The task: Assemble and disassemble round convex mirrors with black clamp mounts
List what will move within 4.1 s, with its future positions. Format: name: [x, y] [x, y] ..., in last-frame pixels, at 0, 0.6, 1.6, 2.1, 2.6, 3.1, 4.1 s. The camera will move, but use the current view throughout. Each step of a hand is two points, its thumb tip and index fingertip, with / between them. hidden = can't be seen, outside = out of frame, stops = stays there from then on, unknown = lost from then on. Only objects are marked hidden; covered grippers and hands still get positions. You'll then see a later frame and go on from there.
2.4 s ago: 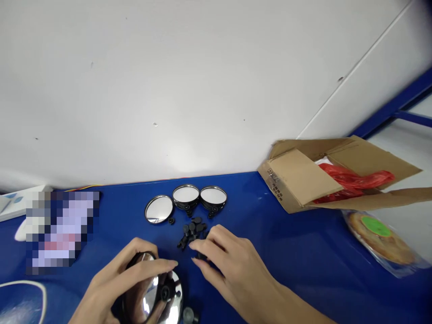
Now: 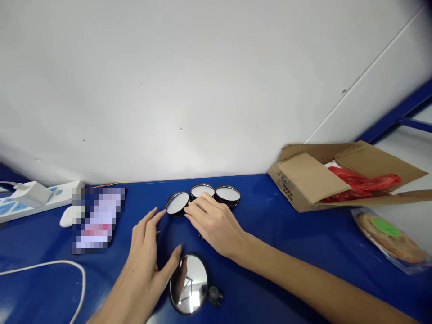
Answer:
round convex mirror: [188, 283] [187, 287] [193, 300] [182, 286] [170, 285] [169, 267] [187, 281]
black clamp mount: [215, 295] [215, 298] [212, 288] [210, 283] [227, 294] [213, 253] [214, 245]
left hand: [178, 240]/[168, 211] outside/[207, 257] outside/[214, 288] [196, 300]/[201, 280] [199, 306]/[201, 292] [182, 262]/[184, 231] [192, 284]/[201, 241]
right hand: [191, 210]/[188, 217] [207, 312]/[227, 293] [223, 321]/outside [206, 286]/[215, 294] [222, 296]/[229, 310] [212, 257]/[206, 251] [230, 297]/[208, 287]

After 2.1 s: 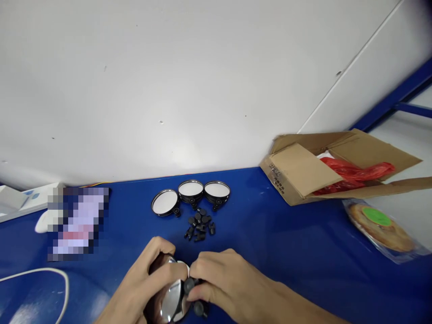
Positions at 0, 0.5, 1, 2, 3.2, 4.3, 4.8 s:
round convex mirror: [165, 290] [151, 290] [152, 271] [167, 287] [163, 200] stops
round convex mirror: hidden [177, 297] [177, 297] [177, 297] [171, 294] [165, 289] [165, 303]
black clamp mount: [191, 287] [206, 302] [199, 253] [199, 246] hidden hidden hidden
black clamp mount: [200, 309] [200, 309] [200, 309] [200, 309] [200, 309] [190, 297] [195, 277]
left hand: [177, 305]/[184, 283] [177, 314]/[181, 298] [165, 265]/[166, 233] [174, 288]/[183, 243] [159, 319]/[184, 280] [180, 291]/[192, 282] [181, 318]/[191, 313]
right hand: [184, 293]/[197, 299] [196, 308]/[208, 318] [198, 257]/[192, 252] [208, 306]/[187, 294] [184, 216]/[177, 214] [173, 310]/[188, 295] [189, 308]/outside

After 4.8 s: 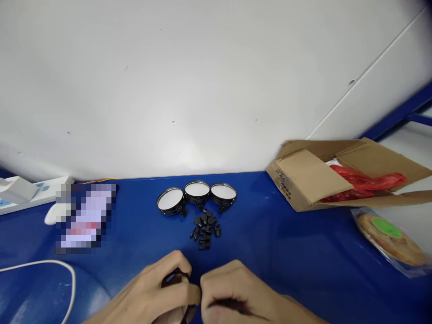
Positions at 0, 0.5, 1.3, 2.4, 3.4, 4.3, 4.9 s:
round convex mirror: [172, 302] [168, 280] [187, 250] [223, 189] stops
black clamp mount: [201, 278] [206, 260] hidden [207, 253] stops
left hand: [186, 318]/[197, 315] [178, 277]/[193, 249] [179, 272]/[183, 230] [177, 266]/[183, 231] [170, 247]/[173, 210] [165, 243]/[174, 215] [169, 254]/[184, 239]
right hand: [199, 307]/outside [203, 269]/[195, 255] [220, 261]/[206, 254] [230, 202]/[224, 197] [217, 239]/[206, 240] [214, 240]/[205, 242] [219, 231]/[207, 226]

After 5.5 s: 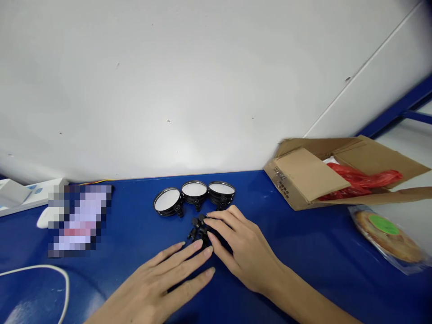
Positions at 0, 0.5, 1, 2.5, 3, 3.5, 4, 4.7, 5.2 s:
round convex mirror: [167, 199] [167, 199] [167, 199] [167, 199] [167, 199] [167, 199] [166, 198] [196, 231] [177, 283]
black clamp mount: hidden hidden hidden [218, 221] [216, 222] [216, 222] [215, 224] [217, 230] [220, 236]
left hand: [189, 314]/[216, 277] [182, 289]/[201, 256] [183, 287]/[195, 242] [181, 286]/[192, 239] [168, 265]/[179, 229] [166, 248]/[174, 214] [164, 245]/[169, 210] [173, 294]/[200, 264] [179, 285]/[193, 251]
right hand: [212, 230]/[203, 222] [212, 236]/[195, 225] [213, 235]/[197, 224] [221, 224]/[212, 214] [218, 227]/[210, 216] [219, 226]/[211, 216] [218, 228]/[209, 218] [207, 238]/[209, 254] [194, 277]/[194, 289]

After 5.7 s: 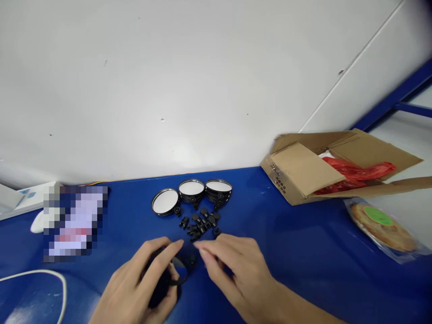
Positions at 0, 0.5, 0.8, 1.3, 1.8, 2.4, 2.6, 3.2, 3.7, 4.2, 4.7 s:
round convex mirror: [165, 274] [161, 262] [158, 272] [161, 276] [159, 278] [165, 283] [166, 276] [168, 279] [171, 285] [170, 271] [174, 269]
black clamp mount: [217, 232] [219, 235] [201, 250] [194, 267] [191, 272] [193, 273] [193, 271] [194, 274] [195, 280] [196, 275] [197, 293]
left hand: [162, 270]/[180, 242] [161, 272]/[177, 235] [162, 276]/[180, 251] [160, 272]/[184, 260] [156, 272]/[183, 265] [166, 277]/[179, 254] [170, 277]/[176, 247] [172, 284]/[178, 252] [177, 291]/[181, 260] [179, 284]/[180, 244] [171, 282]/[179, 239]
right hand: [205, 249]/[197, 259] [218, 230]/[223, 237] [197, 256]/[200, 254] [190, 275]/[194, 276] [185, 285]/[192, 282] [185, 286]/[185, 278] [190, 280]/[182, 268] [193, 276]/[188, 268] [196, 287]/[189, 276] [200, 276]/[193, 270] [188, 311]/[202, 289]

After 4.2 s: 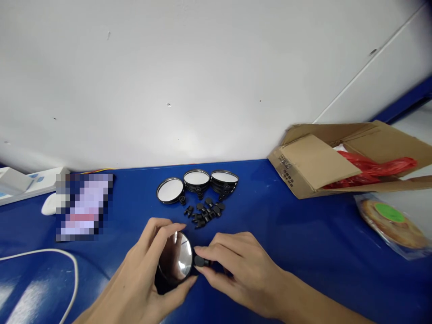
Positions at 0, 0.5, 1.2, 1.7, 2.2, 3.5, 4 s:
round convex mirror: [170, 190] [170, 190] [170, 190] [170, 190] [168, 185] [167, 230] [160, 226]
black clamp mount: [201, 261] [201, 277] [190, 287] stops
left hand: [183, 268]/[185, 231] [175, 266]/[184, 227] [168, 234]/[171, 218] [175, 240]/[178, 202] [174, 245]/[174, 200] [176, 231]/[162, 243] [172, 224]/[165, 229]
right hand: [204, 262]/[198, 256] [193, 293]/[206, 274] [193, 304]/[194, 277] [195, 295]/[196, 278] [194, 296]/[195, 280] [216, 226]/[210, 224] [222, 215]/[220, 218]

